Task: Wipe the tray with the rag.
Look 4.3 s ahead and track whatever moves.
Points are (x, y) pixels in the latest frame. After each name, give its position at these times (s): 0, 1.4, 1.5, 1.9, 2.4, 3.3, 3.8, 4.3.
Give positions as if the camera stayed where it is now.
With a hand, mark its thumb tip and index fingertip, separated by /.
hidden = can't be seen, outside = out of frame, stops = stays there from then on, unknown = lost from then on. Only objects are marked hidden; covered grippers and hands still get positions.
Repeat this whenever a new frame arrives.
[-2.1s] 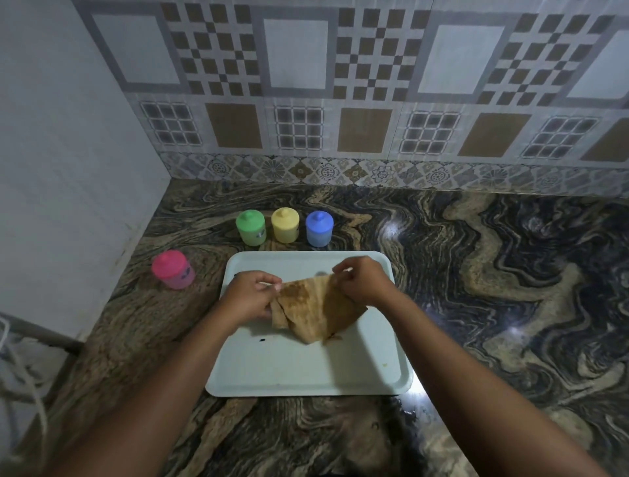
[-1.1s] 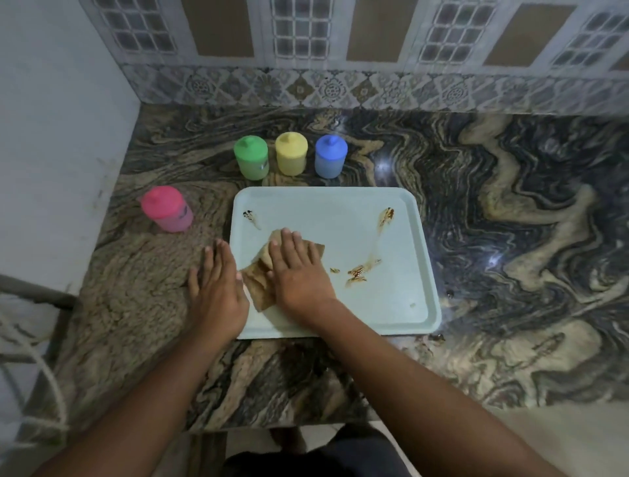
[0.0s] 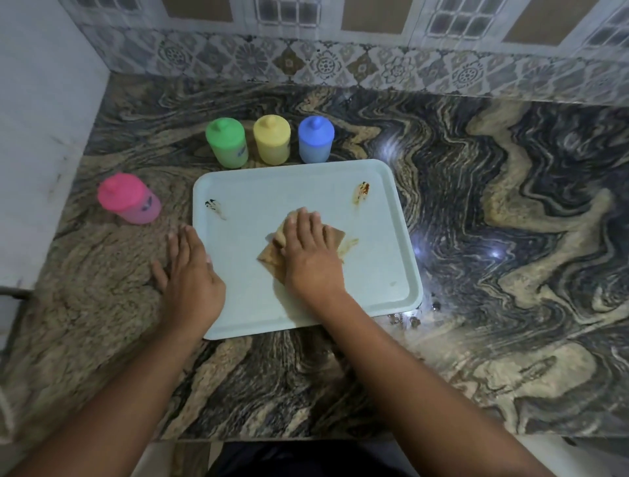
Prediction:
brown rag: (295, 248) (344, 256) (349, 214) (317, 274) (235, 255) (230, 235) (230, 207) (364, 271)
pale blue tray: (303, 248) (301, 251) (301, 251) (306, 252) (309, 259) (312, 256) (312, 256) (301, 256)
left hand: (203, 262)/(185, 229) (204, 267)/(191, 233) (204, 268)/(192, 233) (205, 269)/(194, 229) stops
right hand: (293, 251)/(298, 223) (352, 251)/(364, 222) (353, 203)/(378, 185) (326, 268)/(332, 234) (233, 255)/(223, 225) (218, 241)/(211, 209) (218, 218)/(224, 184) (376, 262)/(400, 234)

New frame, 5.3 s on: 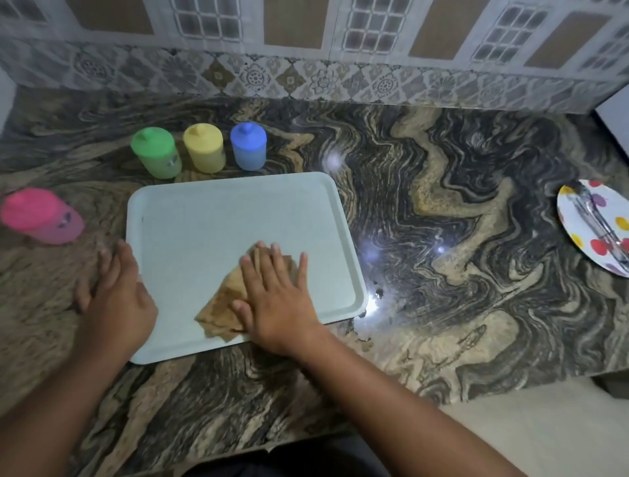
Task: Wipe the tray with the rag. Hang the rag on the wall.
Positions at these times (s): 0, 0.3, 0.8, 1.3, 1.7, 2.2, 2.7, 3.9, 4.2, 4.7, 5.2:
brown rag: (241, 293) (288, 204) (294, 212) (153, 236) (157, 239) (228, 225) (235, 221) (214, 273) (228, 269) (229, 276) outside
pale blue tray: (241, 264) (239, 266) (246, 269) (258, 261) (257, 258) (254, 259) (254, 264) (262, 264) (250, 274) stops
left hand: (136, 283)/(122, 245) (138, 286)/(130, 250) (140, 282)/(128, 249) (138, 286)/(137, 260) (140, 285)/(138, 252) (142, 284)/(128, 244) (141, 283)/(129, 246) (146, 275)/(137, 249) (205, 263)/(193, 246) (211, 264)/(202, 267) outside
right hand: (239, 297)/(253, 254) (293, 196)/(322, 178) (304, 206)/(332, 186) (153, 237)/(147, 212) (155, 248)/(147, 218) (231, 219)/(253, 191) (238, 215)/(262, 185) (204, 274)/(222, 231) (238, 229)/(232, 208) (234, 240)/(233, 239) outside

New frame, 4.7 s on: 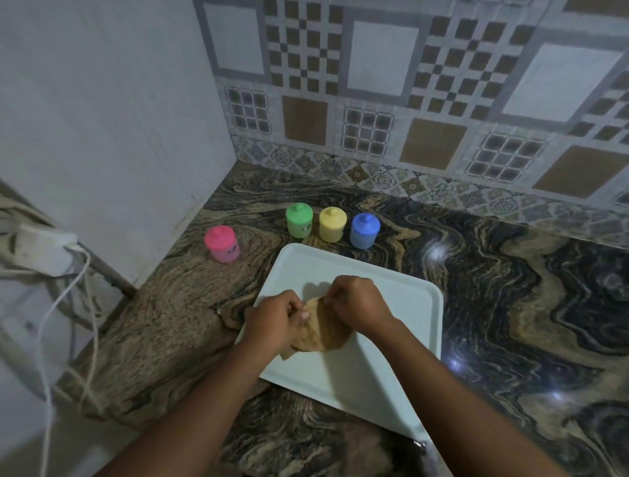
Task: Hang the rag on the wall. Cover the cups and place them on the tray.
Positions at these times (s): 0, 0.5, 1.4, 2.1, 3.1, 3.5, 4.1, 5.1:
brown rag: (317, 327) (152, 175) outside outside outside outside hidden hidden
pink lidded cup: (222, 244) (222, 244) (222, 244) (222, 244) (222, 244) (222, 244) (226, 237) (299, 248)
green lidded cup: (300, 220) (300, 220) (300, 220) (300, 220) (300, 220) (300, 220) (295, 219) (334, 258)
left hand: (307, 311)/(300, 311) (108, 169)/(136, 159) outside outside/(5, 124) (167, 224)/(148, 199) (232, 244)/(213, 213) (239, 243)/(231, 230) (310, 266)/(302, 236)
right hand: (329, 299)/(328, 297) (212, 142)/(187, 138) outside outside (182, 188)/(186, 175) (277, 224)/(288, 200) (284, 225)/(289, 206) (324, 272)/(334, 244)

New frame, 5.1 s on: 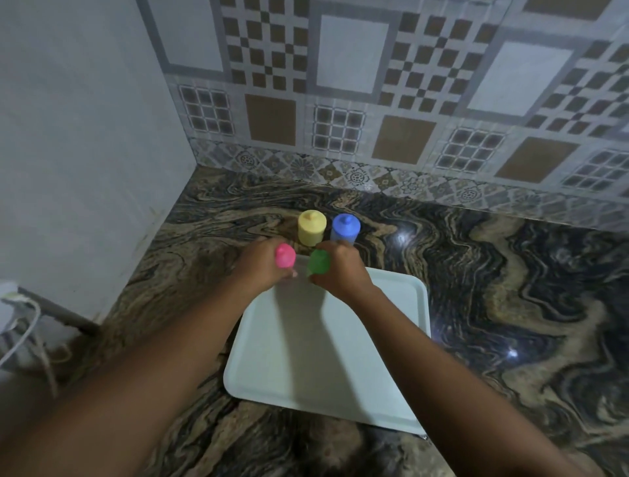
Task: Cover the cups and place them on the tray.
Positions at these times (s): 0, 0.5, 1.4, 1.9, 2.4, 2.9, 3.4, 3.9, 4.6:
pale blue tray: (332, 341) (332, 341) (332, 341) (332, 341) (332, 341) (332, 341) (332, 339) (339, 302) (341, 235)
pink lidded cup: (283, 260) (281, 262) (282, 261) (282, 261) (282, 261) (282, 261) (282, 261) (285, 229) (298, 176)
green lidded cup: (319, 265) (311, 269) (312, 269) (312, 269) (312, 269) (312, 269) (312, 269) (317, 233) (323, 181)
yellow lidded cup: (312, 227) (312, 227) (318, 222) (358, 234) (350, 271) (343, 273) (343, 273) (347, 239) (348, 185)
blue lidded cup: (345, 229) (345, 229) (343, 229) (383, 245) (373, 277) (373, 279) (373, 279) (378, 243) (372, 191)
left hand: (298, 278)/(285, 246) (287, 287)/(277, 227) (322, 238)/(318, 210) (364, 250)/(356, 225) (355, 284)/(348, 258) (319, 232)/(297, 207) (251, 316)/(241, 303) (252, 285)/(256, 274) (274, 221)/(268, 212)
right hand: (312, 282)/(319, 251) (307, 297)/(320, 239) (336, 242)/(345, 213) (377, 262)/(386, 229) (368, 294)/(377, 257) (399, 307)/(421, 268) (429, 364)/(431, 344) (439, 324)/(434, 311) (413, 245)/(414, 237)

